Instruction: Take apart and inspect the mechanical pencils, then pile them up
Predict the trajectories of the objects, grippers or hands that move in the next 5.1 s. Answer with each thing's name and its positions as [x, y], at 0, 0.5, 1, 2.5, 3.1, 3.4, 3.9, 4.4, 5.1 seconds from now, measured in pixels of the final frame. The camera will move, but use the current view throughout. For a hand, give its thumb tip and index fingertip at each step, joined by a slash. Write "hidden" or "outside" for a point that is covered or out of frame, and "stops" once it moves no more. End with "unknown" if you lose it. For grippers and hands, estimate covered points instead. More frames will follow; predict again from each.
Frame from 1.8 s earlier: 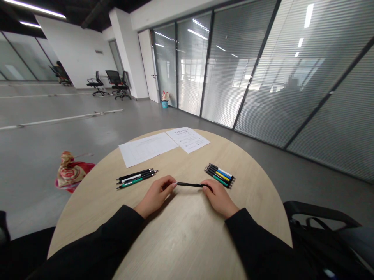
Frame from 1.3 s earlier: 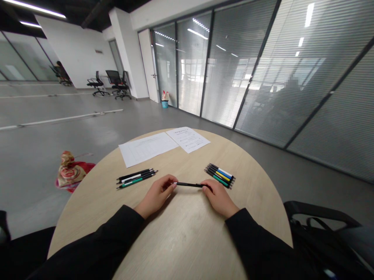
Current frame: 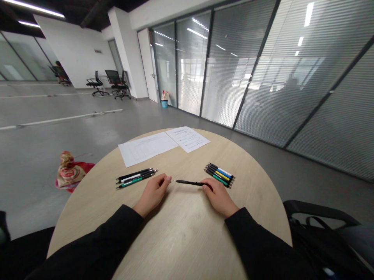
black mechanical pencil body: [192, 183] [193, 181] [193, 182] [192, 183] [201, 176] [199, 178] [193, 184] stops
thin pencil refill: hidden hidden hidden [176, 183] [174, 174] [174, 173] [179, 178] [181, 180] [183, 183]
left hand: [171, 177]/[164, 188] [177, 189]/[170, 195] [178, 190]/[172, 191] [174, 183]/[174, 186] [163, 175]/[163, 177] [163, 176]/[164, 178] [169, 180]/[169, 183] [171, 181]/[170, 183] [173, 182]/[173, 186]
right hand: [204, 186]/[199, 185] [205, 184]/[200, 185] [205, 184]/[200, 185] [206, 184]/[200, 183] [214, 178]/[209, 176] [211, 180]/[206, 178] [206, 187]/[200, 183] [203, 188]/[199, 184] [203, 186]/[200, 186]

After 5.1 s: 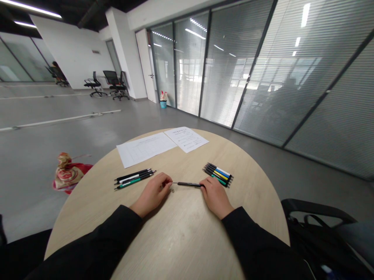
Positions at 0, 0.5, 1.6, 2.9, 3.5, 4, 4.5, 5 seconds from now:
black mechanical pencil body: [191, 184] [192, 185] [191, 185] [192, 185] [192, 186] [193, 184] [194, 181] [195, 175]
thin pencil refill: [181, 184] [184, 186] [187, 190] [187, 191] [187, 191] [186, 202] [182, 182] [171, 174]
left hand: [171, 183]/[171, 186] [173, 184]/[173, 188] [168, 186]/[167, 190] [167, 184]/[170, 186] [179, 198]/[186, 191] [182, 197]/[181, 203] [174, 188]/[176, 190] [165, 178]/[167, 179]
right hand: [202, 187]/[198, 186] [199, 188]/[197, 185] [199, 191]/[199, 195] [205, 184]/[201, 185] [203, 186]/[201, 189] [204, 186]/[203, 189] [206, 185]/[204, 187] [207, 181]/[204, 182]

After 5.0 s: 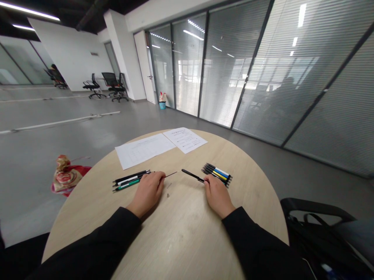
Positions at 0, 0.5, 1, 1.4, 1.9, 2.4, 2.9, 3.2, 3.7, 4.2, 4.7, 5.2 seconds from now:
black mechanical pencil body: [194, 176] [194, 176] [193, 177] [189, 184] [190, 182] [188, 184] stops
thin pencil refill: [170, 175] [170, 175] [171, 176] [174, 184] [172, 179] [173, 183] [173, 184] hidden hidden hidden hidden hidden
left hand: [164, 179]/[165, 181] [165, 180]/[166, 181] [163, 180]/[166, 181] [172, 187]/[174, 186] [166, 181]/[167, 182] [170, 184]/[170, 188] stops
right hand: [206, 182]/[203, 182] [206, 182]/[203, 183] [207, 182]/[203, 182] [203, 184]/[199, 186] [204, 184]/[200, 185] [202, 185]/[199, 187] [202, 187]/[196, 188] [201, 187]/[196, 188] [202, 185]/[197, 187] [201, 188]/[196, 188] stops

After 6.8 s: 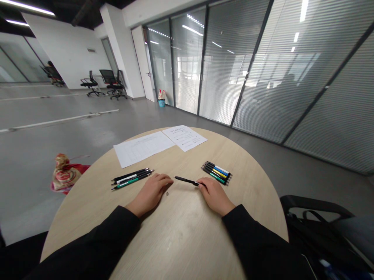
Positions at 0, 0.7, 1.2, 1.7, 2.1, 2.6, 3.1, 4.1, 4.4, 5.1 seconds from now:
left hand: [170, 184]/[175, 184] [168, 183]/[166, 189] [168, 181]/[167, 185] [168, 182]/[168, 185] [168, 182]/[168, 185] [169, 183]/[169, 187] [171, 185]/[173, 185] [172, 184]/[171, 189] [171, 183]/[170, 188] [173, 186]/[166, 193]

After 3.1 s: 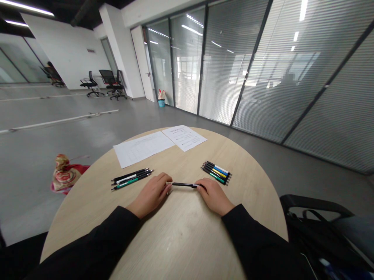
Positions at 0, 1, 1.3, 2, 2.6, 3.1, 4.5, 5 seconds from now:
small metal pencil tip cone: [167, 194] hidden hidden hidden hidden hidden [171, 184] [172, 184]
left hand: [171, 185]/[173, 185] [171, 184]/[171, 189] [171, 183]/[170, 188] [173, 186]/[166, 193] [174, 191]/[167, 195] [169, 181]/[168, 183] [174, 185]/[172, 186] [173, 182]/[173, 186]

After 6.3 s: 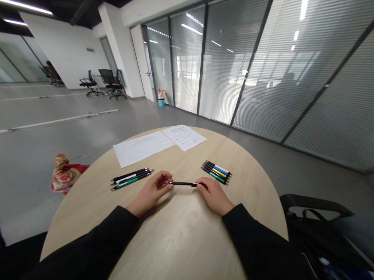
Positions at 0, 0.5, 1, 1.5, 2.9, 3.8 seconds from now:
left hand: [174, 185]/[172, 179] [170, 179]/[162, 194] [173, 184]/[167, 192] [174, 186]/[173, 186] [172, 181]/[169, 193] [175, 186]/[171, 189]

